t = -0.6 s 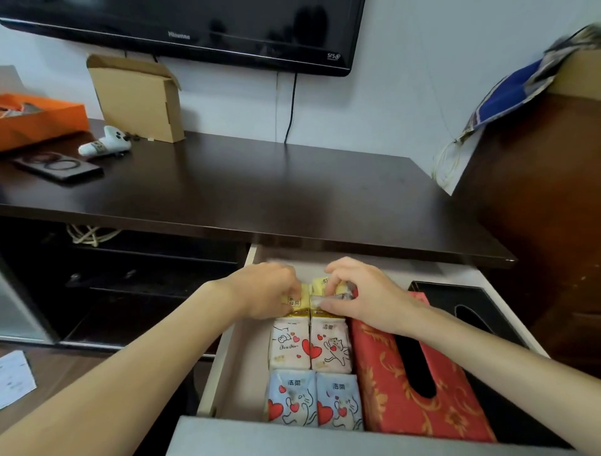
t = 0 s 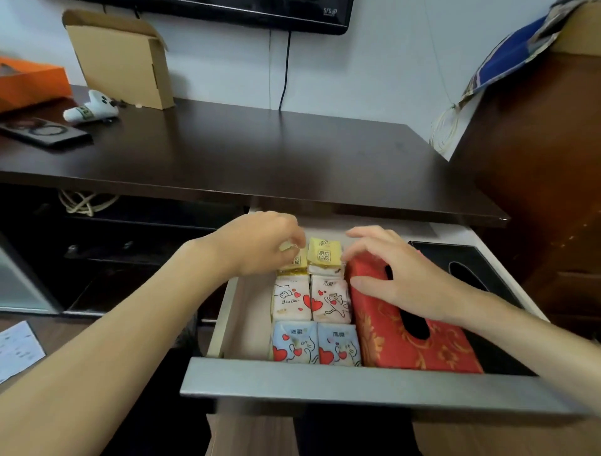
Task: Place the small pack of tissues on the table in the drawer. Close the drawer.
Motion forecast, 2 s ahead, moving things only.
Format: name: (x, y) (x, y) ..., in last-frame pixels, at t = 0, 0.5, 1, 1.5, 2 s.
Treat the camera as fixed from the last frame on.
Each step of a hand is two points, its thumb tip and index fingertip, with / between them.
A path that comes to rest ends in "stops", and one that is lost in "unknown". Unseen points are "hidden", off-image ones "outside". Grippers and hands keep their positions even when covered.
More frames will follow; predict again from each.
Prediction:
drawer with silver-edged front: (376, 343) (386, 345) (374, 279) (362, 258) (355, 249)
left hand: (299, 246)/(305, 243) (352, 399)/(315, 343) (339, 285)/(310, 277) (278, 276)/(261, 239) (289, 274)/(265, 238)
right hand: (349, 280)/(341, 263) (464, 404)/(459, 338) (421, 292)/(422, 259) (425, 286)/(462, 261) (406, 266)/(449, 247)

